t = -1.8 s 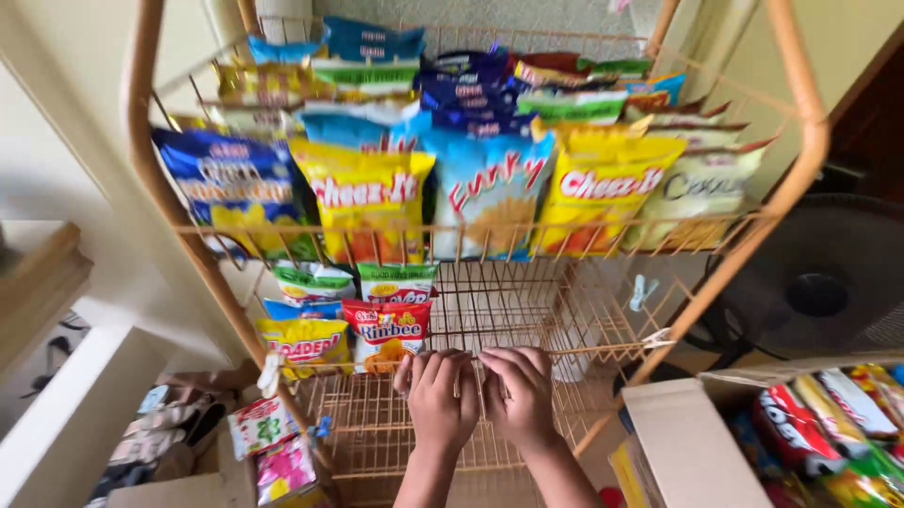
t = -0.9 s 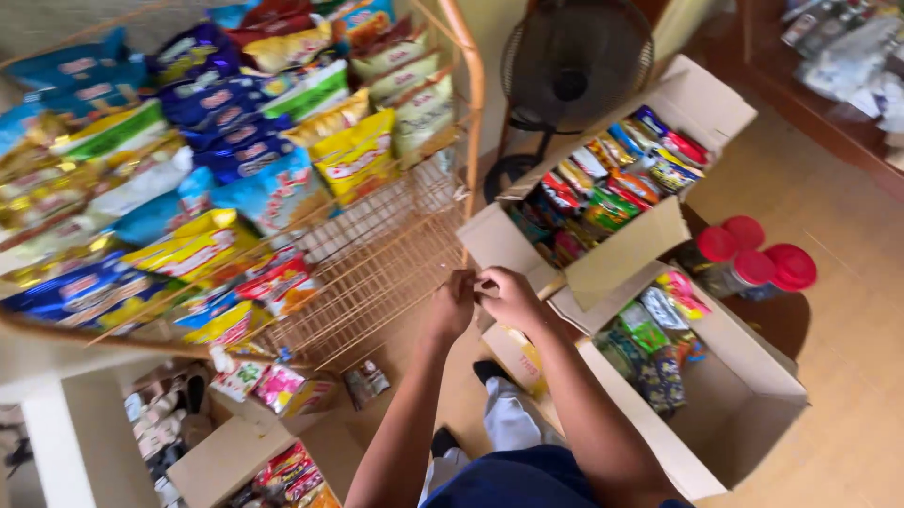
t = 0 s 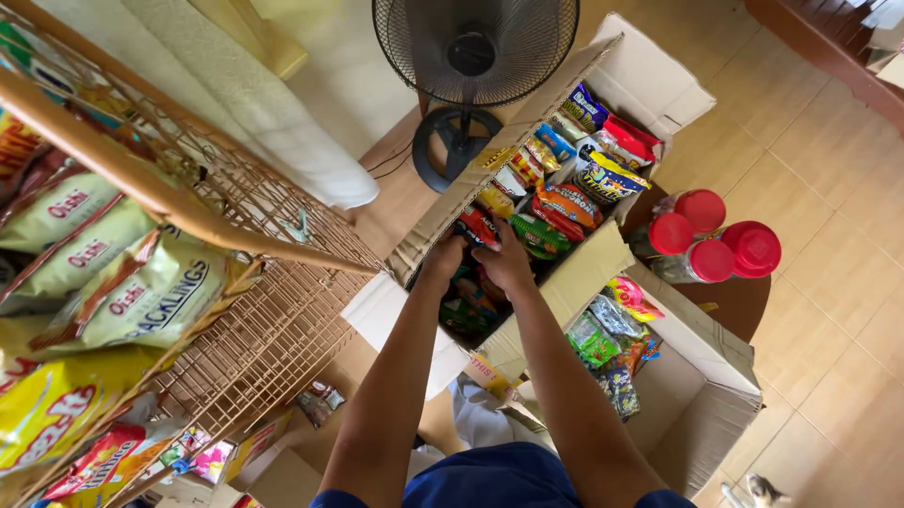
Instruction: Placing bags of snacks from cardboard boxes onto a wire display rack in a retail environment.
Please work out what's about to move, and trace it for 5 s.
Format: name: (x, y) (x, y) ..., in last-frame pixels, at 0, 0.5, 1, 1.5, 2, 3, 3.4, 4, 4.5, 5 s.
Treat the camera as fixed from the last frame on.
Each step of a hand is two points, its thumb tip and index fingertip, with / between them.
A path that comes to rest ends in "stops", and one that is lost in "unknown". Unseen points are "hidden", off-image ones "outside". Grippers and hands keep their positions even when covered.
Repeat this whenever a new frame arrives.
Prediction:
red Moby snack bag: (477, 229) (483, 260) (460, 288) (335, 371) (228, 473) (212, 438) (184, 411) (156, 353) (132, 329) (95, 297)
left hand: (464, 239)/(462, 227) (457, 229)/(464, 222) (421, 272)/(439, 266) (273, 379)/(297, 366) outside/(184, 493) (159, 475)/(165, 450) (165, 451)/(164, 435) (183, 394)/(128, 392) (152, 376)/(84, 387) (163, 378)/(139, 365)
right hand: (474, 253)/(495, 218) (516, 240)/(509, 228) (473, 257)/(472, 252) (327, 351)/(332, 340) (212, 455)/(224, 441) (215, 466)/(205, 420) (212, 433)/(181, 390) (190, 368)/(153, 324) (165, 320)/(140, 306) (130, 256)/(108, 242)

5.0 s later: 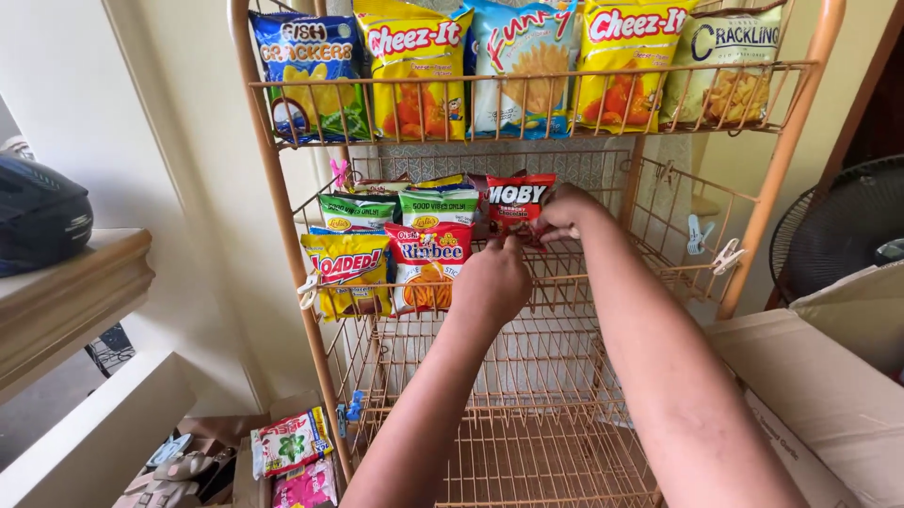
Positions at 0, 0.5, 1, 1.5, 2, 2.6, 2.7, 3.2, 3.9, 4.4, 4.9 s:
red Moby snack bag: (517, 209) (506, 210) (506, 209) (504, 215) (500, 215) (496, 218) (497, 216) (499, 217) (504, 215) (504, 215) hidden
left hand: (514, 267)/(509, 245) (513, 266)/(510, 257) (512, 271)/(507, 261) (516, 274)/(514, 261) (515, 273)/(512, 263) (511, 274)/(504, 250) (515, 277)/(502, 248) (514, 279)/(499, 246) (520, 263)/(507, 249) (528, 270)/(521, 261) (543, 254)/(531, 251)
right hand: (534, 227)/(530, 214) (535, 226)/(539, 233) (521, 250)/(509, 236) (512, 258)/(502, 244) (502, 250)/(486, 228) (500, 252)/(489, 224) (499, 250)/(493, 219) (498, 260)/(490, 233) (538, 258)/(538, 253) (552, 282)/(553, 267) (574, 275)/(579, 240)

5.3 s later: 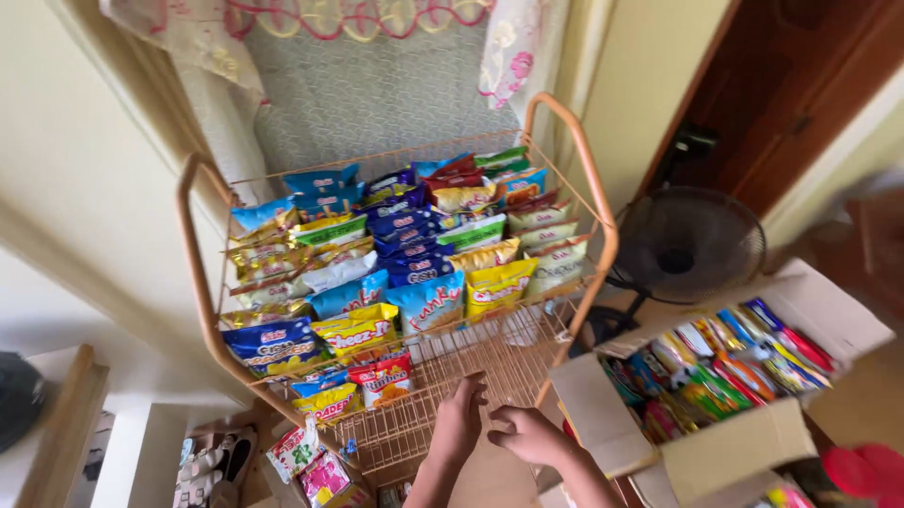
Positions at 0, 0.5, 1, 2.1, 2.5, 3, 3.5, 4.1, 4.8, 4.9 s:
green Oishi Ole snack bag: (712, 394) (712, 394) (712, 394) (716, 406) (703, 404) (655, 401) (577, 400) (443, 462) (393, 479) (364, 485)
left hand: (472, 396)/(481, 374) (578, 424)/(581, 393) (703, 422)/(705, 410) (720, 388)/(714, 383) (697, 374)/(695, 381) (636, 367)/(638, 375) (548, 369)/(552, 385) (394, 448)/(408, 469) (374, 489)/(356, 487) (377, 490)/(355, 478)
right hand: (490, 439)/(491, 416) (577, 458)/(580, 452) (683, 432)/(694, 418) (735, 404)/(731, 406) (743, 387)/(721, 386) (689, 376)/(667, 377) (603, 363)/(580, 371) (451, 465)/(439, 446) (403, 494)/(406, 469) (400, 503)/(393, 491)

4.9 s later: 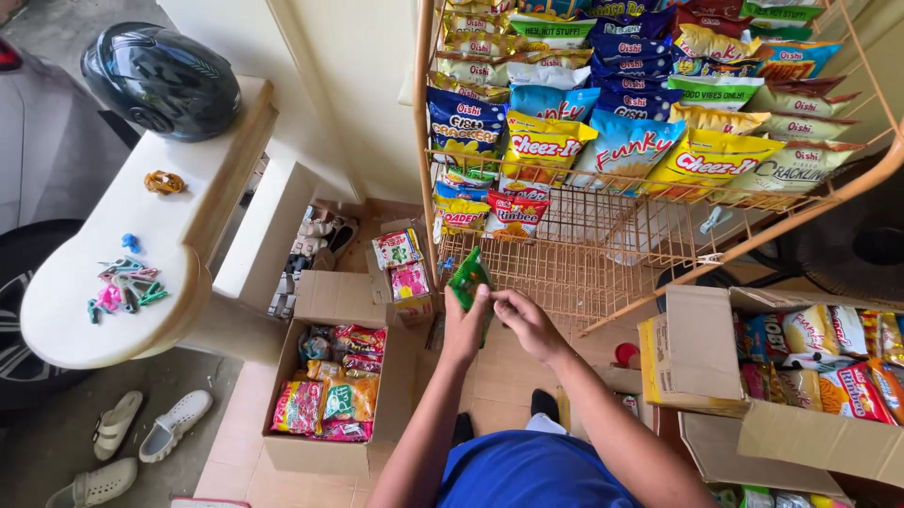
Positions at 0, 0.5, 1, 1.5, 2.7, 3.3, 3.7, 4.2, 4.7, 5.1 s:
green Oishi Ole snack bag: (470, 282) (472, 297) (496, 278) (488, 300) (594, 284) (600, 248) (599, 225) (595, 207) (582, 207) (589, 175)
left hand: (485, 289)/(468, 273) (438, 274)/(457, 268) (467, 286)/(451, 283) (470, 289)/(482, 282) (563, 264)/(563, 280) (568, 240)/(558, 231) (571, 240)/(566, 219) (579, 241)/(567, 208) (586, 223)/(567, 184) (588, 207)/(578, 164)
right hand: (497, 307)/(490, 298) (502, 305)/(498, 290) (499, 309)/(514, 290) (522, 311)/(537, 295) (619, 288)/(612, 278) (604, 265)/(611, 253) (601, 240)/(612, 228) (594, 224)/(608, 203) (581, 219)/(597, 210) (595, 193)/(596, 181)

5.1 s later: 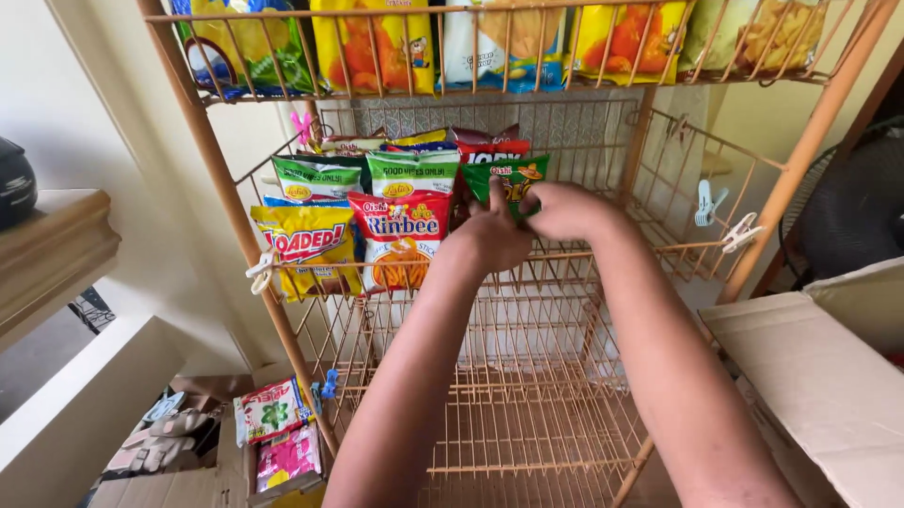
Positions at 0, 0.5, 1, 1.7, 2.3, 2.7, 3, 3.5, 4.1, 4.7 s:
green Oishi Ole snack bag: (506, 183) (486, 180) (489, 178) (494, 179) (497, 175) (494, 174) (494, 174) (483, 169) (483, 169) hidden
left hand: (522, 236)/(489, 180) (510, 237)/(477, 197) (519, 237)/(469, 188) (515, 234)/(520, 213) (517, 226)/(497, 189) (506, 229)/(502, 196) (515, 232)/(487, 183) (519, 187)/(524, 162) (638, 181)/(611, 154) outside
right hand: (529, 228)/(527, 217) (513, 235)/(506, 193) (513, 242)/(505, 193) (517, 241)/(495, 194) (517, 238)/(497, 189) (516, 235)/(500, 186) (519, 236)/(500, 194) (515, 201)/(519, 193) (625, 191)/(637, 160) outside

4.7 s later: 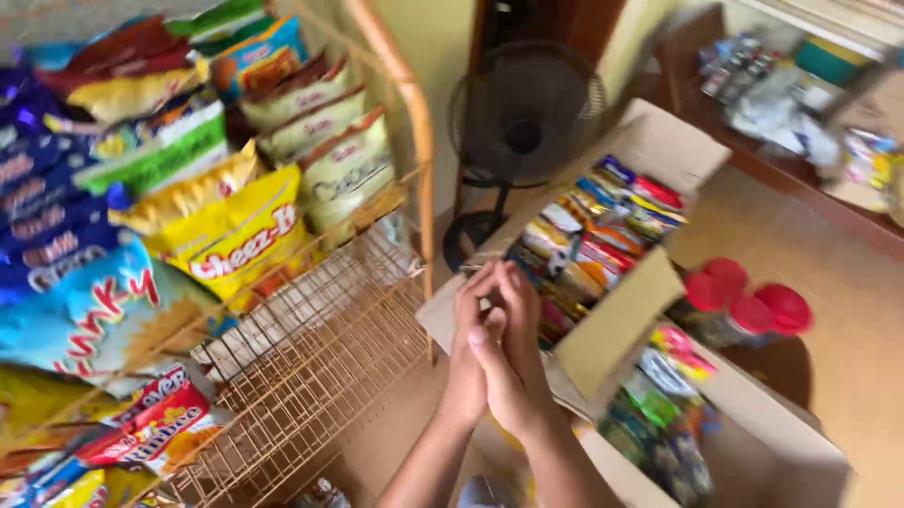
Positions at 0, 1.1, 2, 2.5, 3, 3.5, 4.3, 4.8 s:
yellow and white Funky snack bag: (547, 238) (547, 238) (557, 242) (584, 257) (560, 272) (490, 298) (271, 429) (259, 401)
left hand: (512, 322)/(508, 272) (541, 275)/(537, 274) (538, 247)/(523, 236) (569, 235)/(573, 247) (541, 242)/(541, 256) (448, 266)/(464, 279) (188, 444)/(224, 426) (188, 431)/(216, 422)
right hand: (484, 335)/(509, 267) (559, 274)/(567, 269) (569, 252)/(579, 244) (619, 238)/(602, 238) (599, 247)/(580, 254) (527, 264)/(508, 276) (260, 465)/(276, 404) (260, 429)/(270, 387)

